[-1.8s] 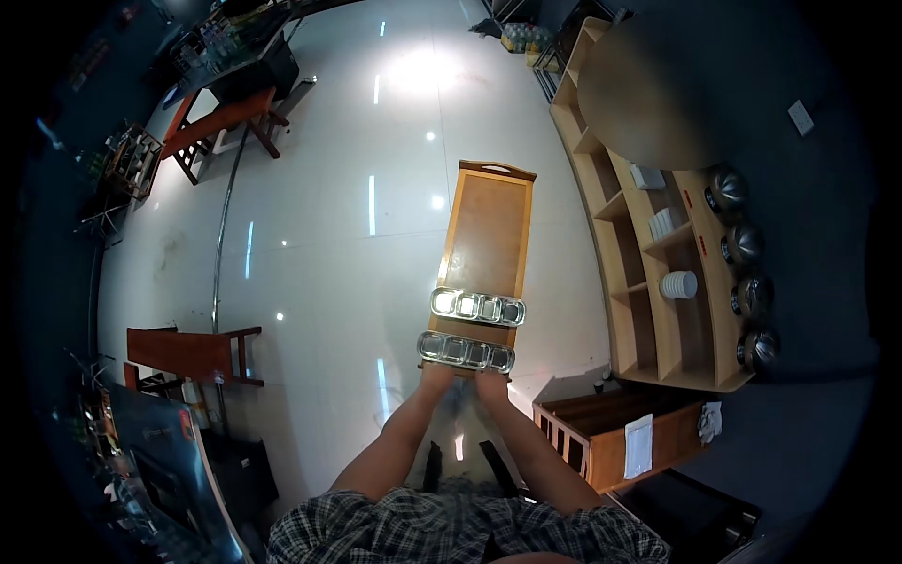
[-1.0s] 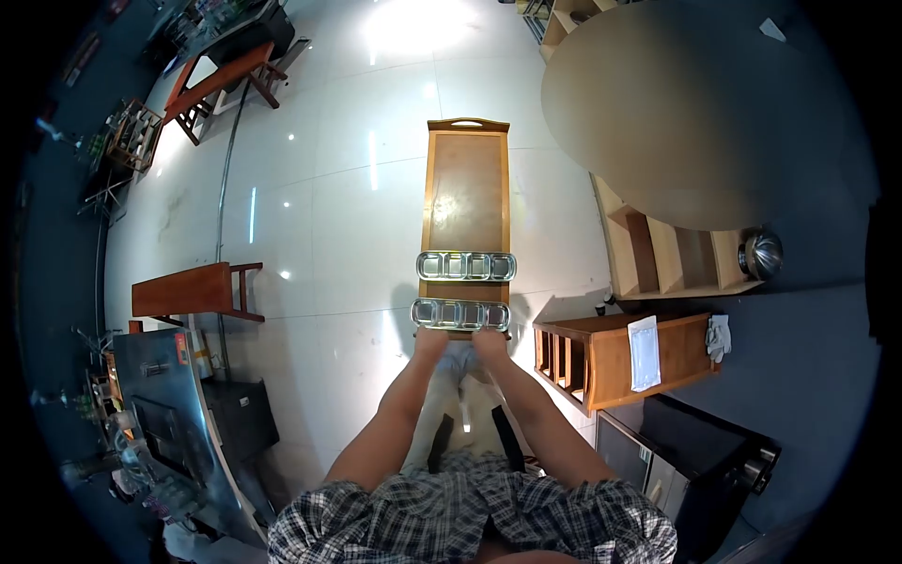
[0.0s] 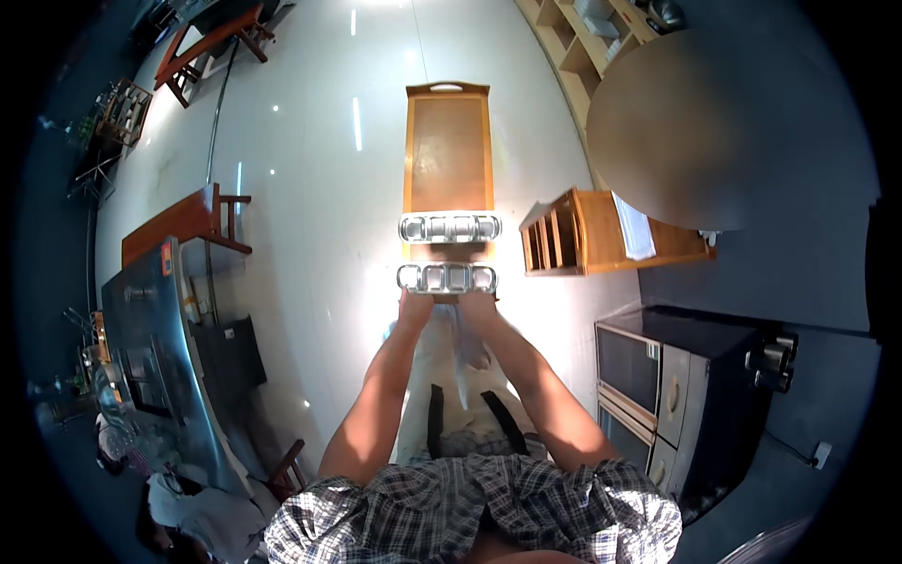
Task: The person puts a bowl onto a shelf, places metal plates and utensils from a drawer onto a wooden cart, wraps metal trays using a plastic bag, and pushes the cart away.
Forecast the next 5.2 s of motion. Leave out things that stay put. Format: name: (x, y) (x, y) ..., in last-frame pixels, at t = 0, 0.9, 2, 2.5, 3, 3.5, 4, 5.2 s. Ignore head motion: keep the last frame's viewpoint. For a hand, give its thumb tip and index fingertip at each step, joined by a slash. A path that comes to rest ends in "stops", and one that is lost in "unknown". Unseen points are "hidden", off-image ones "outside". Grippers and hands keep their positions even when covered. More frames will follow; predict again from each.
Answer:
wooden serving cart: (448, 188) (479, 300) (501, 392) (515, 401) (481, 394) stops
steel utensil drawer: (674, 395) (674, 395) (674, 395) (674, 395) (674, 395) (674, 395) (642, 410) (625, 427)
left hand: (429, 292)/(428, 281) (468, 399)/(471, 384) (484, 473)/(480, 471) (524, 479)/(520, 475) (609, 460)/(616, 449) (637, 468)/(650, 458) (649, 487)/(661, 486) (616, 468)/(619, 461)
right hand: (470, 305)/(471, 306) (500, 410)/(500, 404) (519, 474)/(518, 469) (572, 492)/(572, 485) (630, 472)/(639, 463) (646, 464)/(661, 453) (636, 468)/(649, 462) (611, 490)/(610, 488)

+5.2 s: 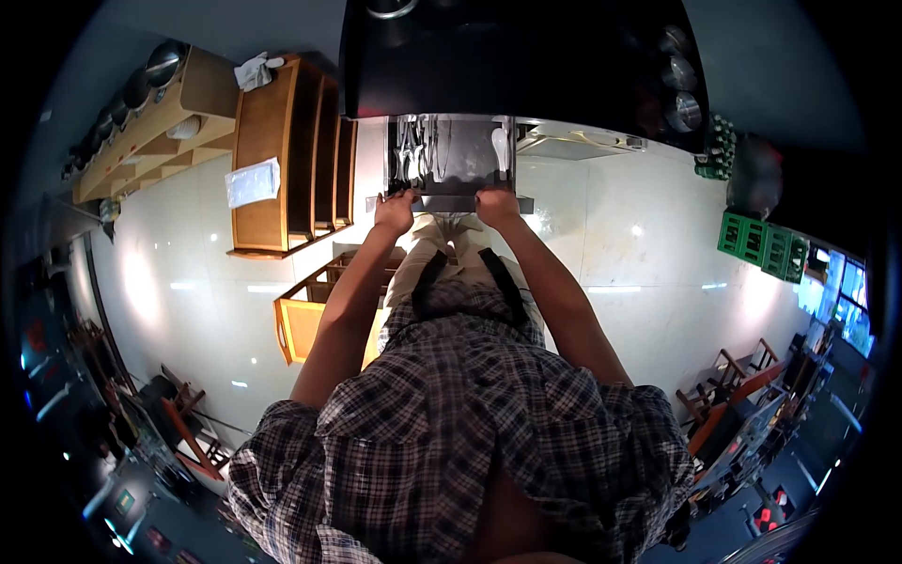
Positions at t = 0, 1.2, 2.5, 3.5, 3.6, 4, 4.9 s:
steel utensil drawer: (450, 164) (439, 183) stops
bunch of metal tongs: (417, 148) (417, 148) (417, 148) (366, 192) (353, 197) (352, 208) (349, 212)
left hand: (405, 206)/(413, 196) (386, 215)/(380, 207) (384, 232)/(383, 220) (365, 210)/(371, 200) (359, 211)/(365, 201) (363, 222)/(368, 213) (365, 222)/(369, 210)
right hand: (476, 200)/(482, 199) (434, 215)/(428, 209) (440, 197)/(441, 198) (403, 205)/(407, 199) (411, 190)/(413, 187) (411, 193)/(404, 186) (396, 183)/(398, 180)

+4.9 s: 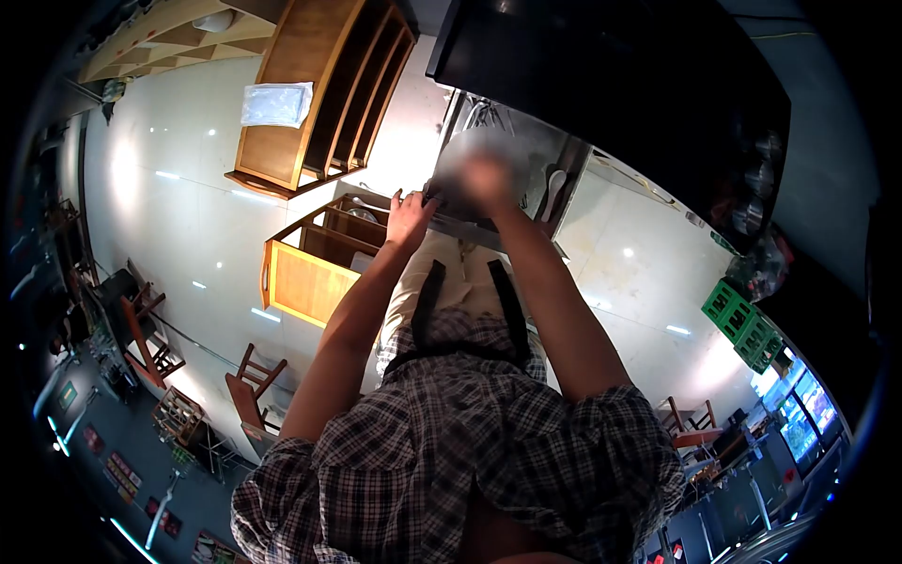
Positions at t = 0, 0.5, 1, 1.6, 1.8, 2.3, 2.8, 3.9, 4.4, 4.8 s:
bunch of metal tongs: (414, 200) (414, 200) (415, 197) (414, 197) (411, 198) (409, 200) (413, 197) (425, 192) (450, 176) (497, 171)
left hand: (426, 212)/(433, 199) (429, 211)/(433, 201) (428, 209)/(433, 200) (426, 209)/(432, 198) (420, 212)/(428, 198) (418, 210)/(426, 200) (423, 207)/(430, 198) (427, 206)/(437, 196) (462, 197)/(487, 181) (500, 193)/(527, 189)
right hand: (469, 170)/(472, 167) (491, 169)/(496, 162) (481, 177)/(482, 164) (506, 183)/(503, 178) (509, 184)/(506, 177) (495, 181)/(495, 170) (525, 185)/(533, 176) (538, 193)/(545, 194) (524, 191)/(524, 191) (521, 203)/(526, 193)

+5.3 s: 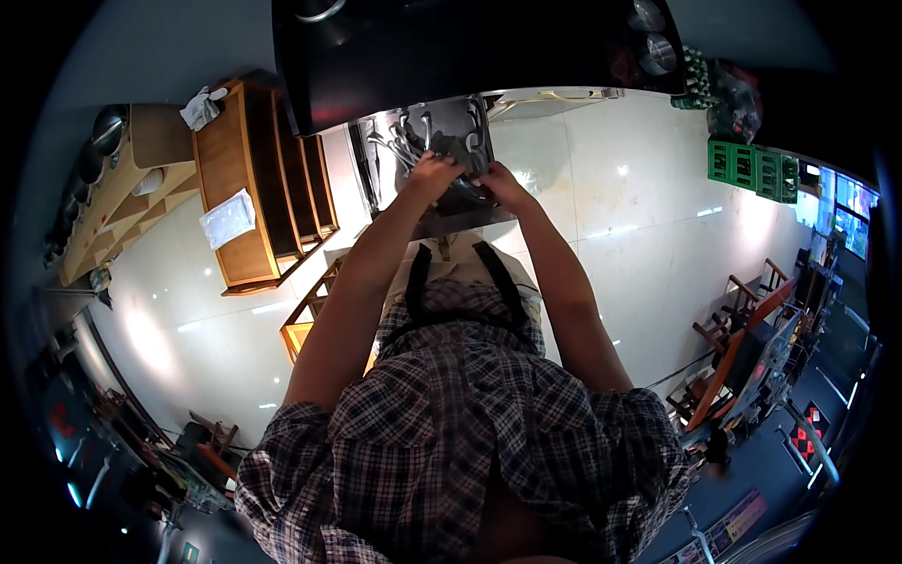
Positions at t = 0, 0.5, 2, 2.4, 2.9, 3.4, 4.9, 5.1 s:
steel utensil drawer: (426, 169) (426, 169) (426, 169) (426, 169) (426, 169) (426, 169) (417, 163) (408, 141)
bunch of metal tongs: (421, 158) (424, 160) (407, 166) (411, 167) (394, 183) (369, 201) (357, 196) (355, 193)
left hand: (449, 176)/(462, 172) (453, 176)/(463, 172) (421, 180)/(430, 173) (426, 180)/(445, 161) (398, 189)/(402, 179) (365, 205)/(366, 199) (372, 196)/(354, 189) (360, 200)/(351, 191)
right hand: (475, 178)/(476, 170) (480, 178)/(482, 167) (520, 210)/(519, 198) (491, 209)/(480, 195) (480, 162)/(481, 149) (478, 175)/(480, 174) (444, 216)/(431, 207) (434, 170)/(432, 162)

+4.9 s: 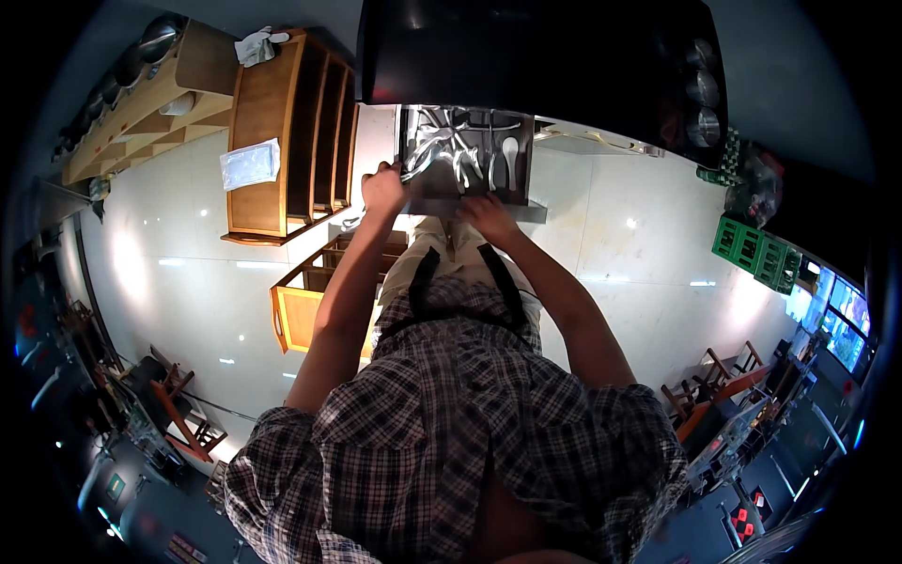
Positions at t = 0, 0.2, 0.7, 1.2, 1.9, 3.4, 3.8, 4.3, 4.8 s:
steel utensil drawer: (467, 164) (467, 140) (470, 128) (468, 118) (542, 11) stops
bunch of metal tongs: (399, 178) (397, 174) (394, 176) (389, 178) (421, 185) (470, 273) (458, 293) (485, 278) (480, 256)
left hand: (415, 182)/(398, 170) (400, 182)/(393, 170) (393, 185)/(388, 177) (389, 184)/(387, 174) (431, 188)/(434, 184) (496, 291)/(486, 292) (472, 328)/(459, 318) (464, 331)/(449, 324) (473, 307)/(442, 305)
right hand: (474, 220)/(464, 209) (479, 174)/(479, 166) (491, 142)/(489, 136) (503, 120)/(488, 113) (459, 207)/(462, 193) (509, 295)/(511, 274) (498, 306)/(496, 289) (499, 291)/(500, 290) (491, 268)/(496, 258)

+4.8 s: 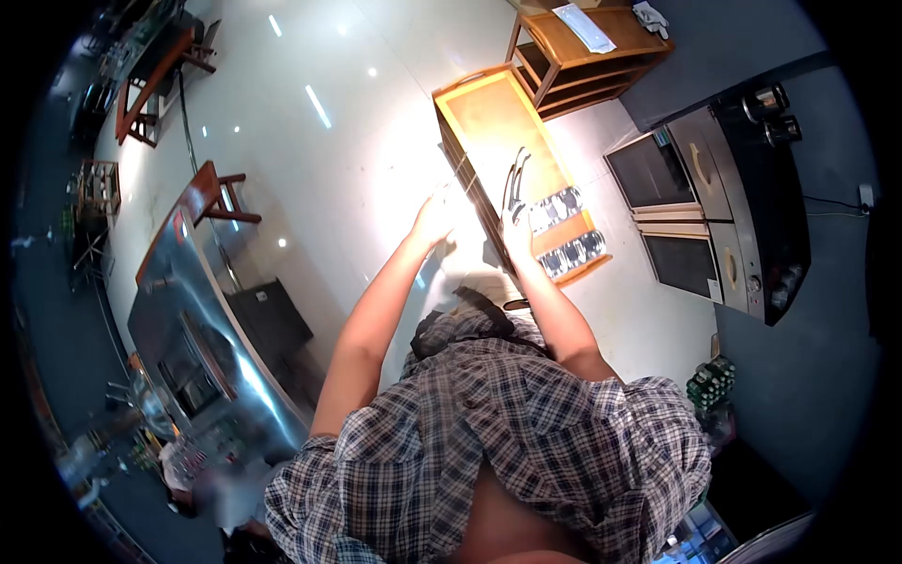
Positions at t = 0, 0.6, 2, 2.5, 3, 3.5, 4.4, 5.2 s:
wooden serving cart: (521, 176) (521, 176) (521, 176) (521, 176) (521, 176) (654, 263) (640, 241) (591, 215)
bunch of metal tongs: (510, 195) (528, 179) (566, 171) (596, 168) stops
left hand: (463, 214)/(446, 186) (503, 185)/(492, 172) (546, 178)/(546, 171) (567, 188)/(576, 177) (622, 258)/(630, 251) (651, 342)/(661, 334) (683, 299)/(683, 285) (648, 264)/(657, 250)
right hand: (504, 211)/(514, 211) (528, 202)/(539, 207) (560, 209)/(567, 204) (587, 252)/(595, 247) (618, 325)/(624, 319) (641, 375)/(645, 370) (704, 335)/(703, 329) (733, 300)/(731, 294)

